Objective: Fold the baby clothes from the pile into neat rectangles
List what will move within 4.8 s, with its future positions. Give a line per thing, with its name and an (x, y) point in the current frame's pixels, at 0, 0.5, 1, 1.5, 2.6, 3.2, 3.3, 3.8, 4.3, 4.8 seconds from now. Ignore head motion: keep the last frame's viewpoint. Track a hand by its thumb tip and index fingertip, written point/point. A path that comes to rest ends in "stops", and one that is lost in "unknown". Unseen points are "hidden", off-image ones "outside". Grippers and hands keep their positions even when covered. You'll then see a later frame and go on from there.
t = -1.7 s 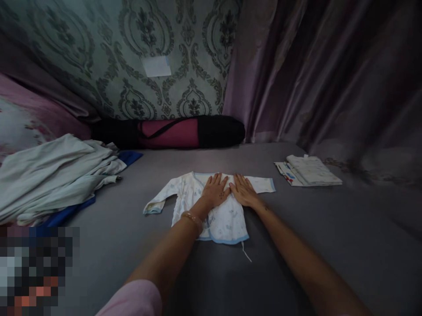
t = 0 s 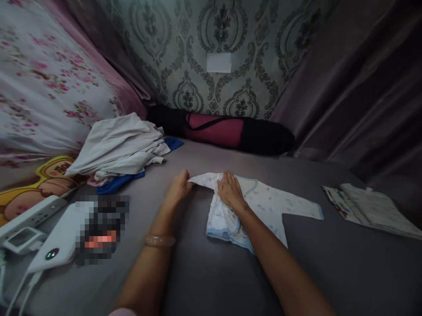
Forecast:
left hand: (190, 183)/(191, 180) (176, 181)/(182, 178) (184, 174)/(183, 174) (178, 174)/(178, 173) (192, 178)/(188, 170) (185, 177)/(183, 170) (201, 182)/(202, 179) (239, 230)/(235, 225) (238, 225)/(236, 227) (238, 226)/(237, 227)
right hand: (219, 182)/(225, 174) (219, 183)/(225, 173) (219, 183)/(225, 173) (220, 183)/(226, 174) (220, 183)/(225, 173) (253, 174)/(247, 173) (256, 187)/(251, 190) (242, 224)/(245, 224) (248, 222)/(245, 224) (247, 222)/(249, 226)

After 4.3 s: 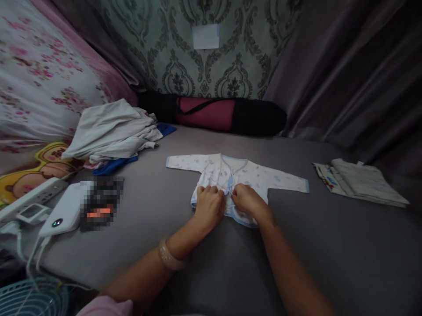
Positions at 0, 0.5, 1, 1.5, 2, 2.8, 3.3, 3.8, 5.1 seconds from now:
left hand: (224, 197)/(223, 200) (224, 199)/(224, 200) (225, 195)/(226, 198) (233, 207)/(235, 205) (231, 209)/(231, 204) (232, 209)/(228, 216) (228, 168)/(234, 167) (228, 169)/(232, 170) (235, 172)/(234, 173)
right hand: (235, 196)/(233, 198) (233, 195)/(236, 199) (234, 195)/(234, 194) (236, 188)/(233, 181) (234, 185)/(232, 179) (232, 188)/(230, 188) (237, 171)/(233, 170) (241, 171)/(236, 171) (242, 171)/(237, 164)

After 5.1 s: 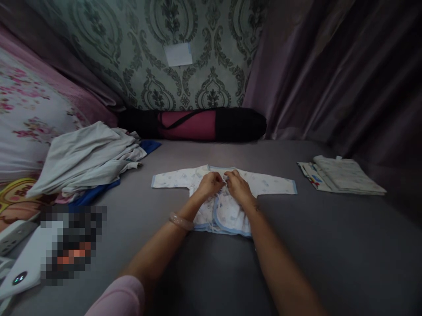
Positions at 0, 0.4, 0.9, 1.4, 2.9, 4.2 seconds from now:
left hand: (223, 183)/(222, 184) (216, 185)/(217, 184) (221, 187)/(220, 187) (218, 191)/(219, 187) (190, 223)/(193, 213) (185, 231)/(193, 229)
right hand: (230, 181)/(224, 174) (233, 175)/(229, 169) (239, 176)/(235, 176) (226, 182)/(231, 172) (256, 234)/(253, 221) (263, 262)/(259, 251)

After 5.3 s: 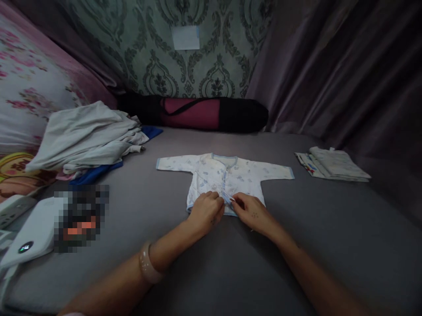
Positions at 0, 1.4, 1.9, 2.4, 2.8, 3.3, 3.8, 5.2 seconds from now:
left hand: (223, 205)/(221, 208) (194, 196)/(187, 206) (194, 196)/(193, 195) (206, 202)/(207, 197) (211, 210)/(208, 190) (212, 211)/(212, 192) (211, 207)/(208, 191) (213, 209)/(216, 210)
right hand: (233, 202)/(231, 207) (256, 194)/(260, 198) (247, 193)/(244, 188) (218, 201)/(215, 190) (210, 188)/(207, 178) (200, 167)/(205, 157) (217, 157)/(225, 150) (261, 209)/(260, 213)

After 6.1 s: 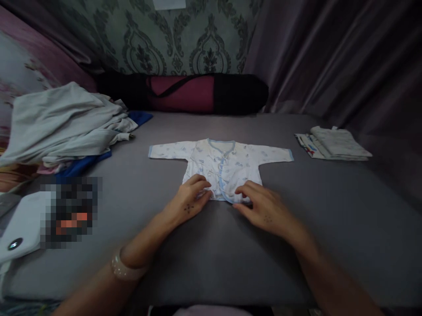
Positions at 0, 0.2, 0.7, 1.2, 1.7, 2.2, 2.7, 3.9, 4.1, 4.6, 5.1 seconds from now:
left hand: (209, 191)/(213, 188) (210, 192)/(213, 195) (221, 196)/(223, 192) (255, 213)/(253, 213) (230, 177)/(228, 178) (222, 193)/(223, 194) (204, 184)/(210, 178) (194, 182)/(195, 175) (197, 188)/(200, 181) (197, 188)/(199, 181) (213, 202)/(216, 183)
right hand: (239, 204)/(236, 198) (236, 199)/(236, 201) (254, 176)/(253, 179) (254, 179)/(252, 182) (253, 180)/(252, 182) (245, 201)/(245, 209) (232, 179)/(225, 173) (256, 175)/(260, 179) (257, 175)/(259, 179) (259, 181)/(261, 178) (216, 201)/(216, 181)

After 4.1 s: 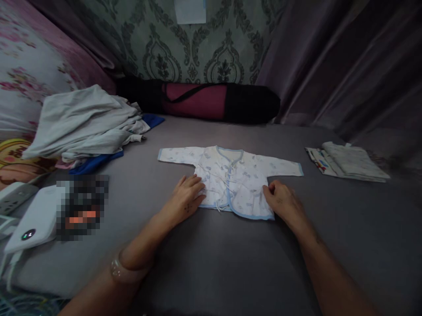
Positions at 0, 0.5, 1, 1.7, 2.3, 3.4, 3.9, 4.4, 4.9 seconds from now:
left hand: (203, 196)/(206, 188) (203, 196)/(205, 188) (219, 212)/(222, 192) (214, 199)/(216, 190) (226, 220)/(233, 210) (224, 214)/(230, 211) (222, 214)/(229, 210) (225, 215)/(228, 211) (214, 198)/(217, 186)
right hand: (265, 187)/(266, 192) (266, 194)/(268, 191) (221, 211)/(222, 190) (242, 192)/(239, 187) (233, 201)/(229, 201) (226, 171)/(231, 175) (225, 170)/(231, 171) (228, 167)/(229, 175) (226, 180)/(231, 168)

